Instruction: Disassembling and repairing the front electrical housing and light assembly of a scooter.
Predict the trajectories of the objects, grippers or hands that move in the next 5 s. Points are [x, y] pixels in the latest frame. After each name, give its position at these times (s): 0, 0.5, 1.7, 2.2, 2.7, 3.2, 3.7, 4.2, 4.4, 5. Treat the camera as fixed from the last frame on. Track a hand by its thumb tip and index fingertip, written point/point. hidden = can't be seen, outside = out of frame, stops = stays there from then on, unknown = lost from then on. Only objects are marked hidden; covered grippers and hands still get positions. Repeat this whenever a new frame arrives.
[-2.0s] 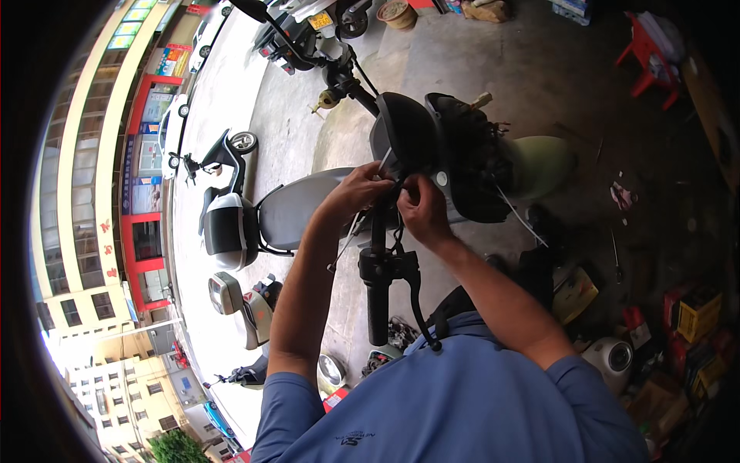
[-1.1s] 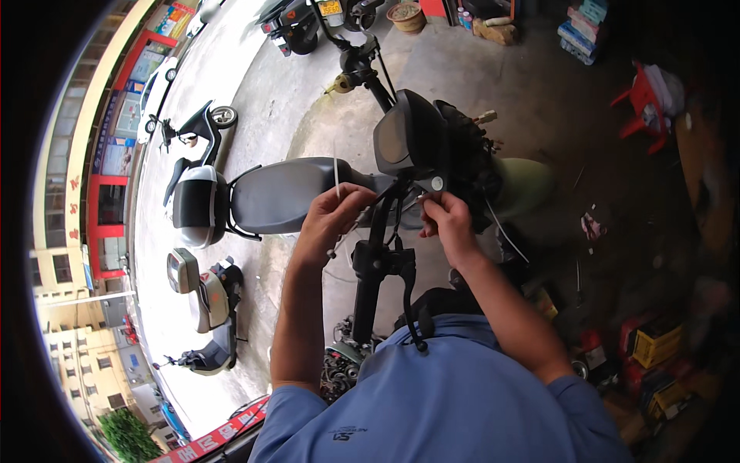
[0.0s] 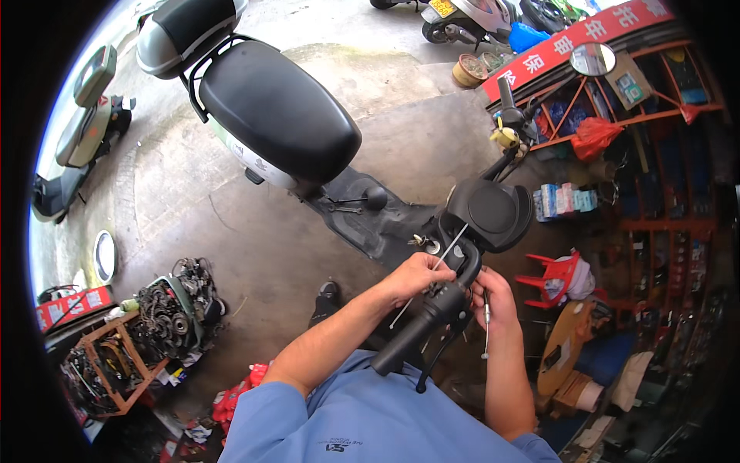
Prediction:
white zip tie: [435, 267] [445, 264] [446, 274] [446, 274] [453, 276] [451, 266] [450, 275] [455, 276] [440, 273] [353, 270]
black brake cable with metal end: [487, 310] [486, 312] [483, 292] [483, 290] [487, 339] [497, 319] [502, 322] [503, 325] [496, 319] [488, 309]
left hand: [454, 275]/[450, 280] [462, 275]/[455, 283] [462, 274]/[462, 280] [458, 267]/[463, 278] [463, 271]/[464, 284] [464, 264]/[465, 274] [468, 270]/[466, 281] [469, 271]/[472, 283] [451, 268]/[457, 279] [370, 267]/[375, 274]
right hand: [480, 271]/[479, 277] [479, 271]/[474, 271] [489, 273]/[486, 275] [486, 270]/[484, 276] [484, 270]/[490, 277] [487, 275]/[482, 275] [491, 278]/[486, 276] [492, 277]/[486, 275] [488, 275]/[480, 273] [490, 288]/[483, 290]

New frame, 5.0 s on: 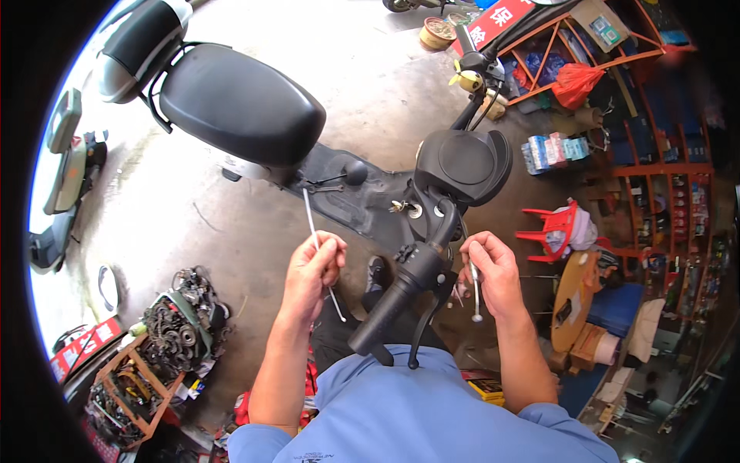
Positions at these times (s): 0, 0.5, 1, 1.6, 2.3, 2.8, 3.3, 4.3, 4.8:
white zip tie: [317, 245] [369, 360] [408, 303] [417, 307] [416, 300] [414, 299] [425, 289] [414, 288] [407, 286]
black brake cable with metal end: [473, 269] [485, 292] [480, 298] [466, 289] [471, 285] [473, 269] [454, 259] [454, 257] [444, 252]
left hand: [334, 240]/[341, 246] [392, 351]/[394, 343] [424, 301]/[420, 293] [428, 295]/[428, 303] [431, 290]/[426, 296] [432, 291]/[426, 294] [450, 288]/[429, 297] [436, 287]/[415, 302] [431, 295]/[411, 305]
right hand: [472, 245]/[464, 247] [478, 304]/[481, 288] [463, 302]/[469, 298] [456, 292]/[460, 288] [461, 288]/[468, 284] [469, 263]/[457, 264] [447, 247]/[445, 256] [451, 233]/[445, 250] [452, 234]/[442, 245]

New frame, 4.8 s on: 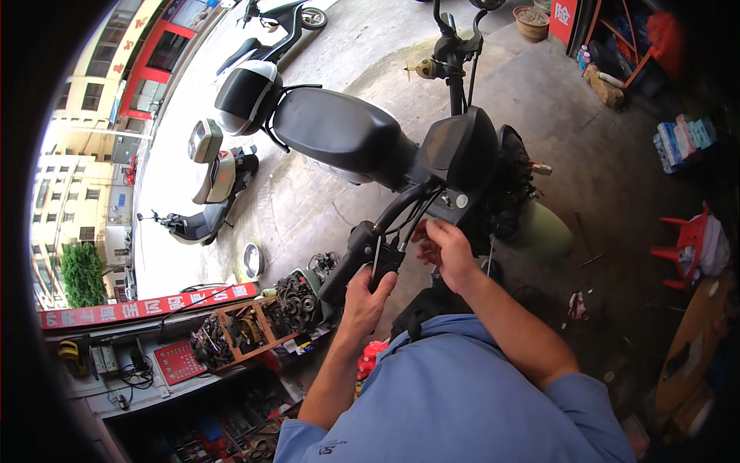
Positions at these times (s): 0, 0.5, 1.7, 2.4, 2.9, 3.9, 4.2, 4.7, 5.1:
white zip tie: [376, 262] [370, 268] [446, 289] [517, 300] [545, 214] [501, 159] [495, 162] hidden hidden
left hand: [395, 274]/[388, 282] [390, 279]/[384, 281] [438, 298]/[441, 301] [469, 302]/[477, 312] [550, 261]/[554, 272] [488, 188]/[473, 189] [485, 182]/[478, 179] [470, 172]/[460, 170] [471, 171]/[464, 171]
right hand: [432, 221]/[419, 230] [433, 217]/[417, 213] [501, 294]/[494, 290] [552, 291]/[540, 292] [557, 235]/[550, 236] [518, 165]/[509, 158] [496, 162]/[494, 163] [476, 154]/[472, 151] [475, 151]/[477, 163]

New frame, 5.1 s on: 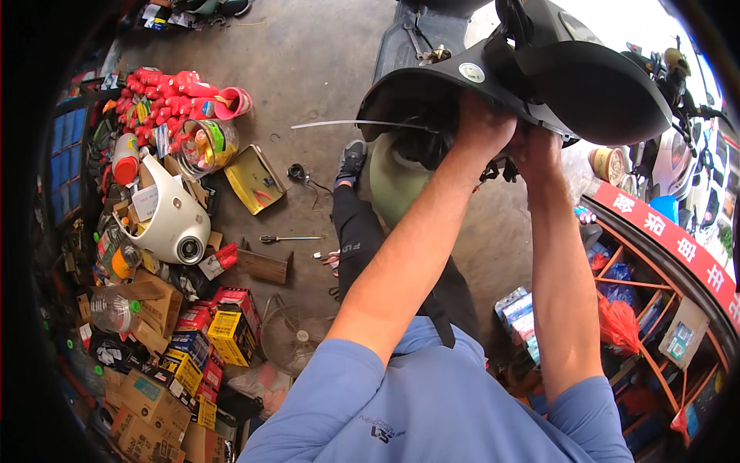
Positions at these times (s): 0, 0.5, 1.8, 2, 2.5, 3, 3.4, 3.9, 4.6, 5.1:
white zip tie: hidden hidden hidden hidden hidden [496, 124] [504, 125] [507, 121] [505, 112] [514, 110]
left hand: [516, 91]/[512, 79] [506, 94]/[503, 84] [464, 97]/[464, 83] [471, 99]/[470, 94] [494, 102]/[488, 97] [493, 103]/[494, 100] [493, 100]/[491, 94] [489, 99]/[487, 85] [500, 101]/[496, 86] [516, 115]/[513, 105]
right hand: [539, 97]/[521, 99] [543, 107]/[529, 108] [532, 101]/[525, 92] [529, 101]/[518, 101] [522, 106]/[515, 96] [514, 117]/[513, 110] [519, 123]/[520, 119] [521, 122]/[519, 120] [515, 117]/[505, 114] [526, 117]/[517, 115]

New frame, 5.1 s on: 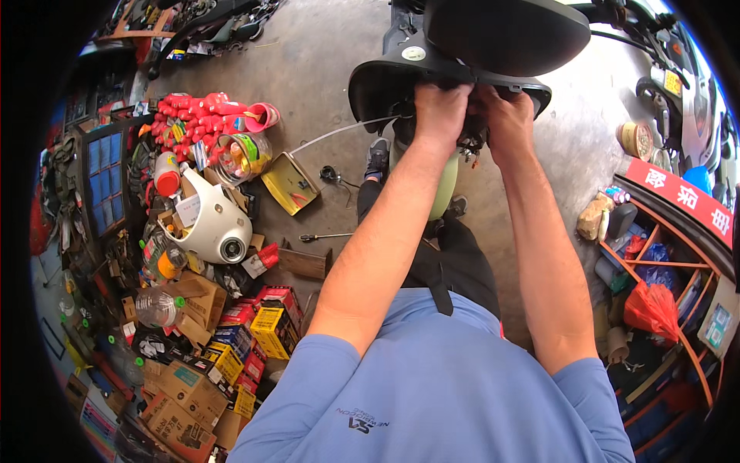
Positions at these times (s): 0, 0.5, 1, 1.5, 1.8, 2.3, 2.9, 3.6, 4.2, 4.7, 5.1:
white zip tie: [471, 77] [478, 72] [468, 62] [467, 65] [461, 68] [450, 72] [442, 73] [454, 74] [453, 71] [458, 78] [460, 84]
left hand: [472, 80]/[470, 72] [475, 77]/[477, 76] [460, 68]/[457, 69] [465, 75]/[468, 71] [461, 69]/[465, 62] [412, 51]/[446, 50] [418, 71]/[433, 76] [426, 79]/[440, 83] [428, 83]/[443, 84] [436, 85]/[449, 85] [439, 76]/[451, 75]
right hand: [483, 80]/[475, 80] [485, 84]/[479, 86] [502, 95]/[497, 90] [499, 88]/[499, 81] [506, 87]/[511, 78] [490, 93]/[495, 96] [471, 97]/[473, 93] [462, 94]/[467, 92] [464, 92]/[466, 92] [444, 86]/[450, 81] [443, 80]/[444, 77]

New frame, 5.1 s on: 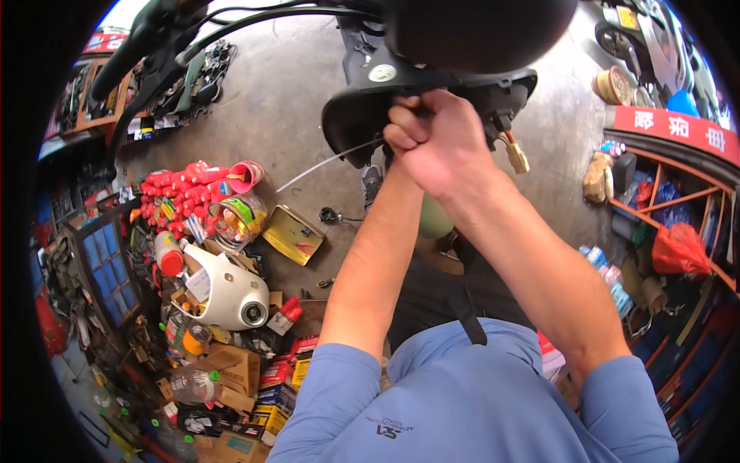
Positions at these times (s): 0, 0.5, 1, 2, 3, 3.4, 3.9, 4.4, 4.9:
white zip tie: [440, 93] [448, 102] [436, 115] [405, 121] hidden hidden hidden hidden hidden
left hand: [414, 90]/[427, 85] [412, 134]/[403, 119] [379, 28]/[372, 28] [354, 48]/[352, 43] [268, 194]/[262, 195] [237, 131]/[237, 122] [258, 202]/[257, 201] [241, 304]/[242, 300] [204, 227]/[210, 227]
right hand: [423, 95]/[424, 91] [473, 109]/[461, 109] [449, 141]/[450, 139] [514, 249]/[508, 244] [328, 307]/[319, 301] [295, 274]/[289, 272] [364, 312]/[359, 313] [438, 288]/[435, 289] [387, 214]/[383, 217]

